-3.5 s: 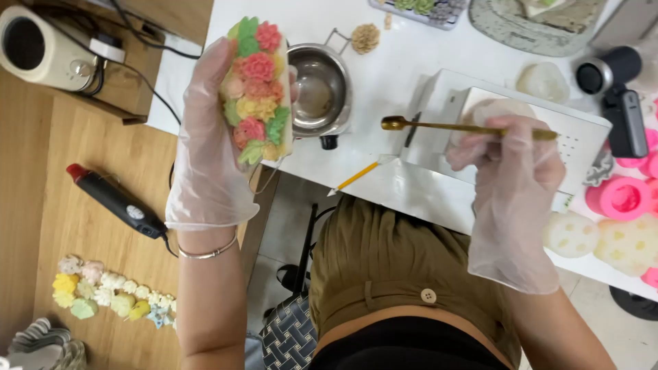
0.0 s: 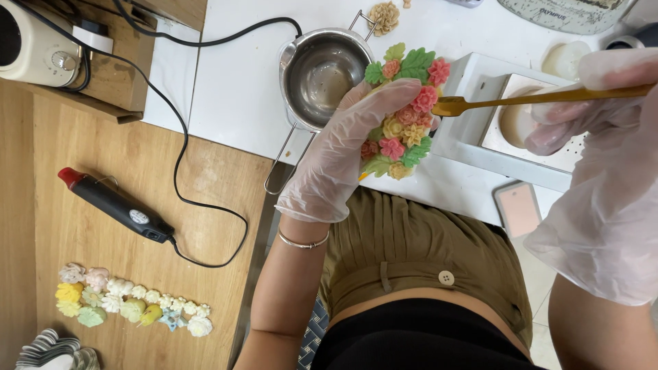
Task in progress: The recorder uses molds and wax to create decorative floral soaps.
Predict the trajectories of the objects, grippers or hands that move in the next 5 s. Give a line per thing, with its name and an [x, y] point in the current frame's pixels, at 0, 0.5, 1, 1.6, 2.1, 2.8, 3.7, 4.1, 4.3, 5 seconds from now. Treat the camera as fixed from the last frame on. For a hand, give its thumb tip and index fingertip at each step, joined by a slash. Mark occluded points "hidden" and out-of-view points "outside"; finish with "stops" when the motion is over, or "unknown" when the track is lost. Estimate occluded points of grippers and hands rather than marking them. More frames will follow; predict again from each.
floral soap bar with colorful flowers and leaves: [405, 111] [405, 112] [371, 108] [294, 114] [311, 105] [393, 100] [441, 104] [403, 85] [402, 111] [529, 138]
long gold spoon: hidden hidden [566, 98] [356, 96] stops
yellow sculpting tool with white tips: [365, 175] [365, 175] [365, 175] [365, 175] [365, 175] [365, 175] [371, 169] [372, 168] [405, 178] outside
left hand: [394, 96]/[416, 84] [398, 90]/[418, 82] [355, 76]/[382, 60] [261, 77]/[304, 73] [282, 76]/[331, 66] [381, 102]/[404, 72] [422, 99]/[445, 68] [378, 78]/[406, 56] [392, 93]/[419, 69] [502, 146]/[549, 110]

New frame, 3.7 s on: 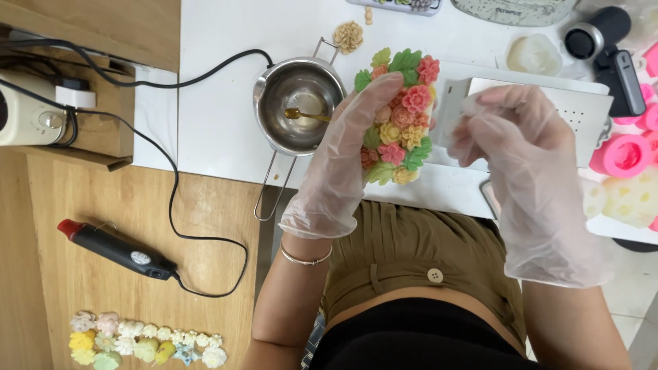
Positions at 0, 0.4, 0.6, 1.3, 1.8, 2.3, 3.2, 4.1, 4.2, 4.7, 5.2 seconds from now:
floral soap bar with colorful flowers and leaves: [398, 116] [353, 106] [362, 127] [487, 137] [520, 140] [520, 140] [536, 136] [557, 131] [560, 132] [556, 131] [549, 137]
yellow sculpting tool with white tips: [354, 179] [357, 177] [390, 186] [649, 255] [637, 260] [632, 256] [602, 254] [613, 246] [621, 248] [608, 198] [570, 204]
left hand: [378, 115]/[397, 82] [328, 103]/[353, 78] [349, 112]/[374, 85] [468, 146]/[502, 109] [515, 185]/[548, 113] [508, 151]/[542, 114] [546, 90]/[575, 106] [549, 108]/[568, 110] [549, 109]/[572, 111] [552, 181]/[560, 67] [530, 146]/[541, 79]
right hand: [490, 119]/[500, 114] [369, 186]/[369, 179] [346, 176]/[345, 151] [633, 223]/[626, 200] [634, 210]/[641, 180] [634, 211]/[627, 186] [617, 208]/[627, 192] [616, 202]/[632, 171] [621, 201]/[640, 168] [606, 195]/[634, 186] [572, 197]/[587, 189]

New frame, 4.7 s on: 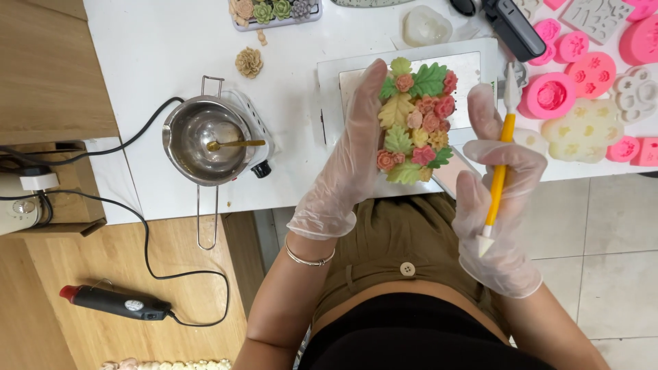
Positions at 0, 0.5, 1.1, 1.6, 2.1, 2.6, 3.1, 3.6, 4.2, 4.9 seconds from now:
floral soap bar with colorful flowers and leaves: [415, 120] [428, 121] [435, 106] [459, 84] [454, 73] [455, 74] [460, 73] [453, 76] [439, 79] [439, 79]
yellow sculpting tool with white tips: [501, 164] [486, 174] [581, 141] [532, 62] [535, 80] [524, 80] [528, 85] [533, 86] [574, 117] [385, 193]
left hand: [436, 165]/[375, 69] [417, 133]/[394, 72] [407, 86]/[412, 30] outside outside/[451, 22] outside/[451, 51] outside/[458, 45] outside/[438, 45] outside [291, 141]/[284, 134]
right hand: [460, 175]/[490, 157] [456, 177]/[474, 163] [536, 140]/[566, 127] [565, 64]/[537, 59] [536, 66]/[514, 68] [525, 70]/[508, 69] [523, 80]/[520, 69] [523, 80]/[513, 69] [565, 102]/[550, 91] [400, 200]/[405, 197]

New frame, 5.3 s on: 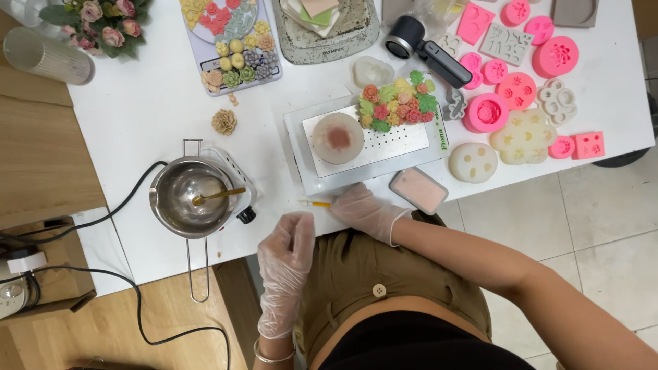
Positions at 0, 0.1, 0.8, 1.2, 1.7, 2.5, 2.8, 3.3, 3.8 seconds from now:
yellow sculpting tool with white tips: [329, 205] [326, 205] [347, 197] [347, 197] [347, 197] [368, 206] [377, 210] [426, 218] [410, 112]
left hand: [303, 216]/[307, 219] [311, 217]/[310, 218] [326, 155]/[258, 109] [352, 156]/[296, 112] [378, 156]/[327, 99] [334, 193]/[244, 148] [285, 201]/[244, 163] [392, 216]/[390, 214] [380, 154]/[313, 100]
right hand: [342, 203]/[352, 205] [333, 206]/[345, 204] [294, 297]/[303, 288] [324, 262]/[324, 267] [408, 222]/[407, 230] [329, 202]/[321, 199] [387, 212]/[385, 202] [444, 223]/[434, 212] [418, 113]/[404, 101]

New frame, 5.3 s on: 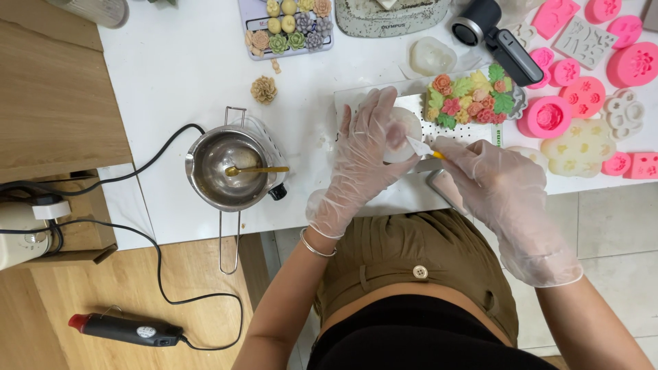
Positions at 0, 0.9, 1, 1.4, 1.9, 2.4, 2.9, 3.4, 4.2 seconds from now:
yellow sculpting tool with white tips: [447, 159] [447, 165] [448, 165] [441, 171] [450, 166] [454, 165] [460, 149] [465, 151] [459, 154]
left hand: [417, 156]/[389, 88] [412, 157]/[393, 86] [410, 156]/[393, 87] [424, 184]/[404, 118] [400, 156]/[399, 147] [403, 162]/[393, 151] [338, 169]/[329, 169] [210, 172]/[203, 175] [435, 166]/[405, 83]
right hand: [434, 177]/[433, 144] [443, 172]/[437, 148] [442, 174]/[438, 147] [442, 178]/[436, 154] [443, 177]/[442, 151] [448, 175]/[445, 148] [453, 158]/[455, 137] [453, 154]/[456, 134] [460, 160]/[452, 134]

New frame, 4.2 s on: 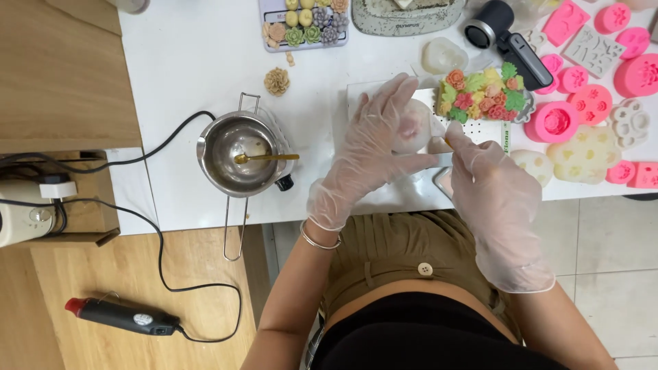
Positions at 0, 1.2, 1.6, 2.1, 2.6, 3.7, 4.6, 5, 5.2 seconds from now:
yellow sculpting tool with white tips: [458, 152] [450, 143] [448, 147] [440, 141] [443, 138] [487, 143] [480, 144] [462, 147] [462, 148]
left hand: [434, 162]/[408, 79] [412, 160]/[409, 91] [418, 166]/[384, 76] [417, 164]/[376, 78] [422, 155]/[391, 87] [421, 111]/[386, 99] [273, 116]/[267, 118] [347, 132]/[331, 109] [409, 126]/[399, 114]
right hand: [458, 157]/[452, 133] [446, 154]/[439, 123] [437, 140]/[433, 119] [432, 139]/[425, 113] [434, 136]/[430, 111] [475, 139]/[477, 119] [467, 140]/[469, 118] [452, 146]/[446, 127] [453, 143]/[448, 129]

